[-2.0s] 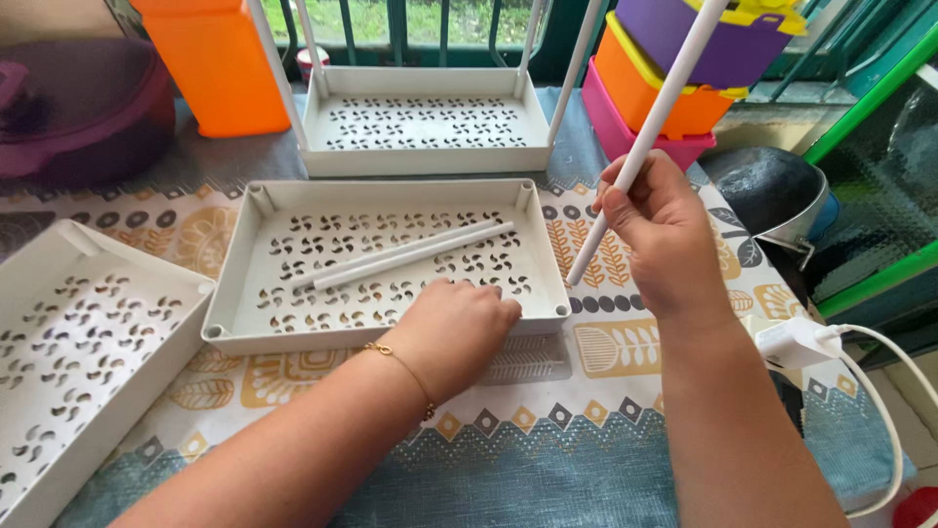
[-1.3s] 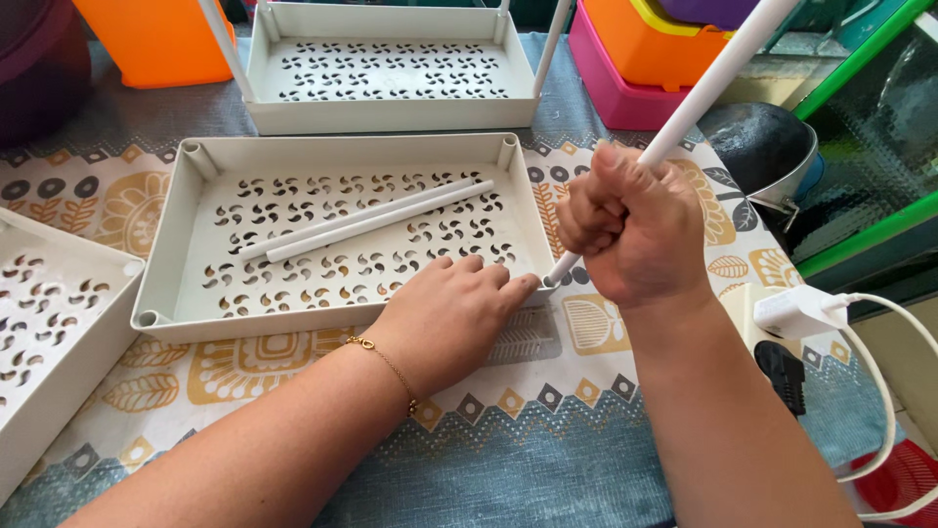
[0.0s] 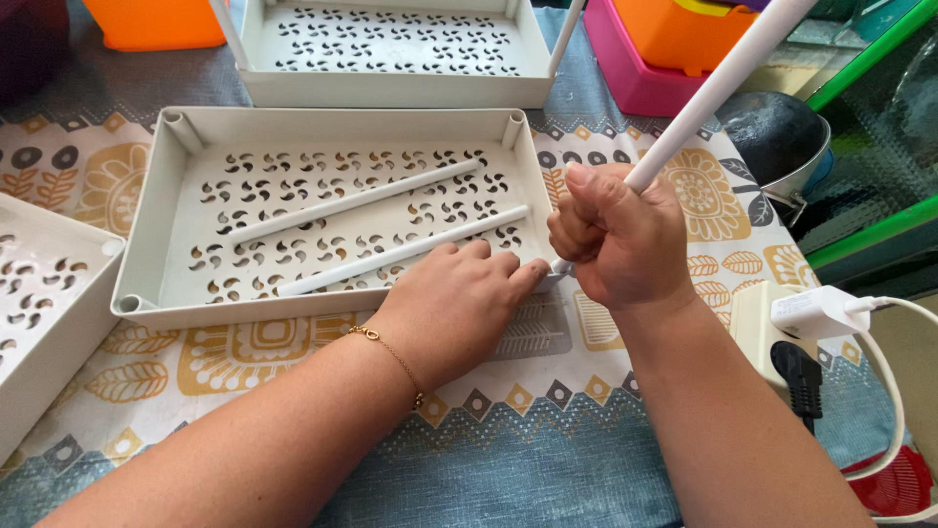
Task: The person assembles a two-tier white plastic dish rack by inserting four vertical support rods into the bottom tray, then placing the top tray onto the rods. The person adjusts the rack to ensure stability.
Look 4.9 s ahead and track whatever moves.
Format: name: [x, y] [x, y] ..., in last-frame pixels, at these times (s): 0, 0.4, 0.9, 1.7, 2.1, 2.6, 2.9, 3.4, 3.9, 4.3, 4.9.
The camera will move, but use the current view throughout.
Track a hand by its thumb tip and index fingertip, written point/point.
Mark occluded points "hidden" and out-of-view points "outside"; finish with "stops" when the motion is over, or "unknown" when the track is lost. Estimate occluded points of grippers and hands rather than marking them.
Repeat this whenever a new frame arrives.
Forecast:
white support rod: [683, 129] [682, 134] [663, 147] [660, 134] [667, 131] [666, 127] [665, 128] [662, 131] [659, 131] [653, 133] [661, 134]
right hand: [586, 169]/[614, 227] [600, 144]/[612, 210] [655, 186]/[605, 196] [599, 210]/[609, 185] [596, 215]/[589, 192] [595, 215]/[589, 192] [611, 227]/[599, 179] [600, 217]/[595, 180] [607, 218]/[598, 181] [606, 194]/[609, 183] [612, 191]/[621, 167]

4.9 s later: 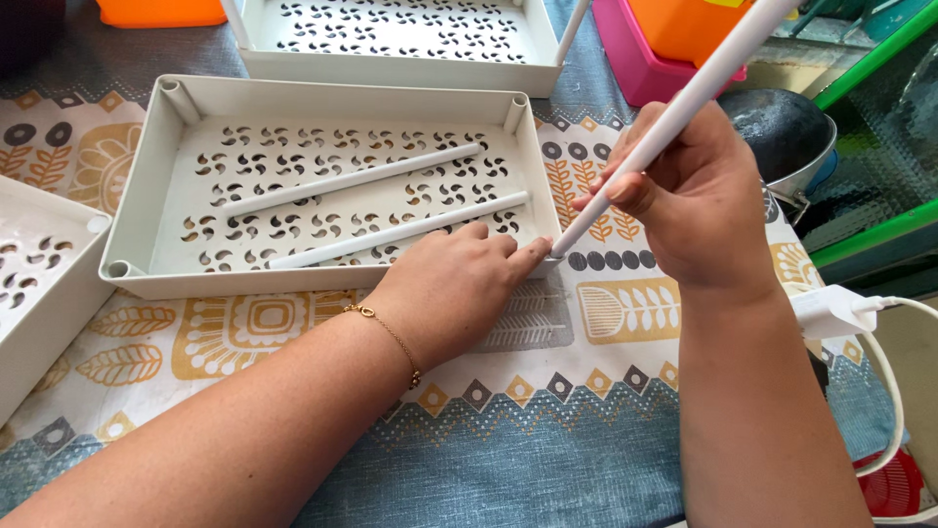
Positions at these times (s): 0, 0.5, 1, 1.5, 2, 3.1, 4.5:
left hand: [505, 279]/[542, 244] [507, 278]/[543, 244] [504, 278]/[542, 244] [494, 282]/[512, 264] [493, 283]/[509, 270] stops
right hand: [617, 180]/[627, 157] [616, 180]/[622, 158] [640, 166]/[620, 156] [627, 163]/[618, 151] [625, 192]/[604, 158] [595, 207]/[577, 177] [588, 217]/[589, 194]

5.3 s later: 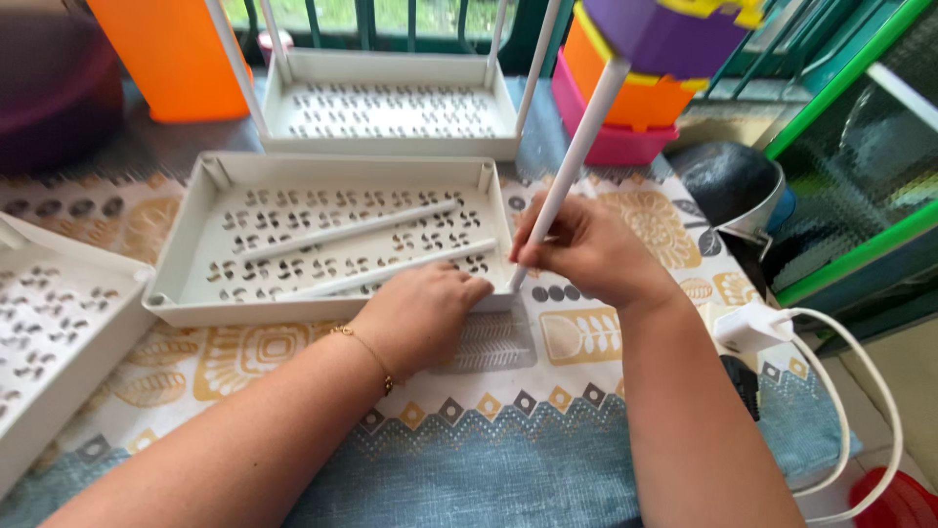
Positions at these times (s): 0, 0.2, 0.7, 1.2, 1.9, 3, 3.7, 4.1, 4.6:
white perforated plastic tray: [340, 239] [339, 244] [368, 248] [397, 266] [444, 279] [423, 244] stops
white support rod: [572, 164] [265, 260] stops
white support rod: [388, 271] [388, 271] [388, 271] [418, 275] [486, 227] [584, 149] [595, 178] [601, 204] [612, 219]
left hand: [457, 311]/[478, 300] [453, 317]/[479, 303] [450, 352]/[498, 355] [430, 390]/[474, 404] [394, 369]/[399, 375] [307, 179]/[321, 171] [541, 352]/[549, 310] [518, 355]/[531, 304] [521, 357]/[533, 341]
right hand: [512, 256]/[519, 240] [535, 191]/[509, 199] [472, 299]/[464, 279] [493, 280]/[472, 270] [531, 262]/[526, 239] [587, 187]/[557, 203] [602, 191]/[577, 194] [605, 235]/[586, 231] [600, 271]/[591, 262]

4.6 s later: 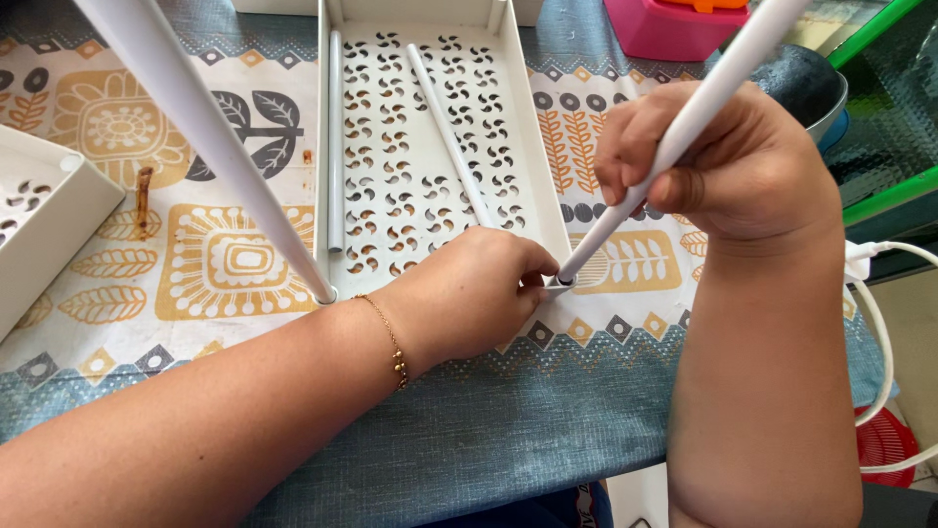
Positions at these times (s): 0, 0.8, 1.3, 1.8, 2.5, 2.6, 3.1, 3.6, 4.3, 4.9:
white perforated plastic tray: [432, 150] [431, 152] [428, 151] [431, 153] [427, 153] [427, 150] [426, 154] [427, 154] [422, 159] [417, 162]
white support rod: [682, 135] [718, 144] [737, 135] [740, 164] [737, 198] [752, 185] [748, 135] [737, 135] [733, 134] [695, 162]
left hand: [540, 296]/[554, 279] [535, 298]/[555, 282] [537, 296]/[557, 283] [525, 296]/[566, 276] [529, 291]/[563, 270] [529, 291]/[566, 269] [533, 294]/[568, 275] [535, 296]/[568, 274] [527, 300]/[560, 277] [515, 305]/[547, 286]
right hand: [664, 201]/[649, 189] [652, 235]/[654, 212] [646, 242]/[646, 219] [640, 278]/[638, 253] outside/[800, 224] outside/[812, 205] [928, 103]/[780, 171] [902, 94]/[750, 161] [803, 109]/[693, 172] [837, 115]/[678, 202]

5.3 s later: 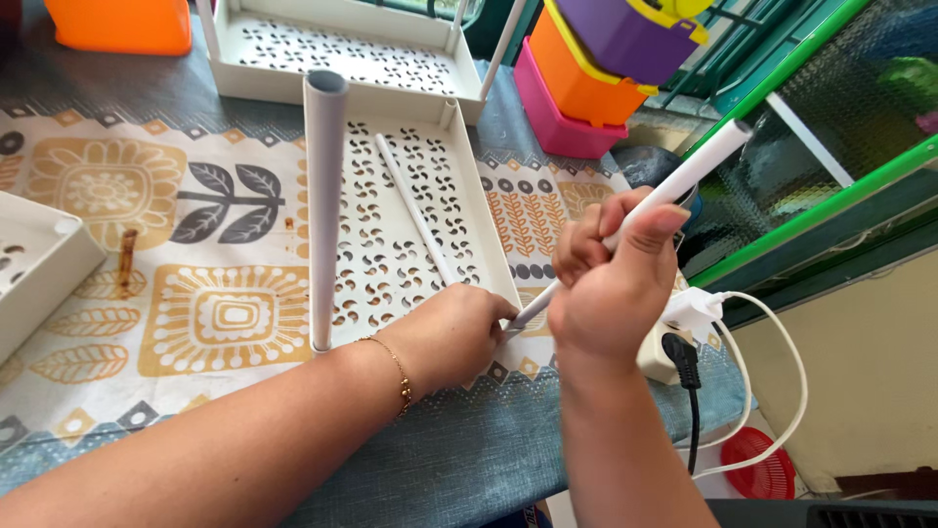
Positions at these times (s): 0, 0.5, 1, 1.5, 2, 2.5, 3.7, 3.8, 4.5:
white support rod: [630, 226] [637, 224] [636, 232] [642, 230] [632, 241] [645, 241] [629, 238] [636, 242] [639, 234]
right hand: [683, 214]/[606, 230] [710, 195]/[617, 253] [698, 214]/[604, 240] [716, 222]/[605, 271] [702, 205]/[607, 259] [699, 225]/[619, 249] [742, 196]/[647, 238] [750, 185]/[657, 233] [728, 189]/[627, 228]

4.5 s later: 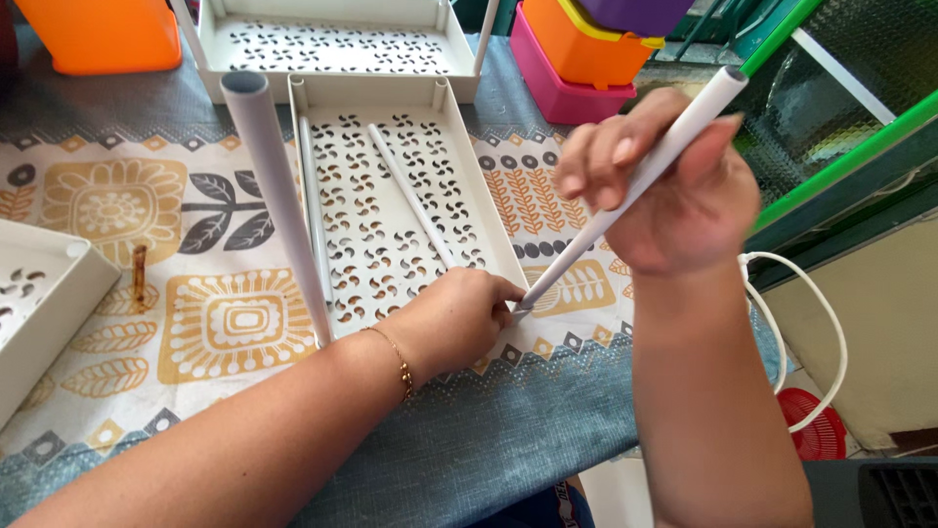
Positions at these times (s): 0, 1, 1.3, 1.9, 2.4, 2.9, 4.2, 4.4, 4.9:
right hand: [720, 128]/[619, 186] [709, 123]/[632, 199] [704, 160]/[625, 205] [677, 172]/[617, 188] [688, 142]/[628, 213] [654, 173]/[601, 189] [676, 148]/[612, 185] [666, 145]/[611, 182] [655, 141]/[603, 180]

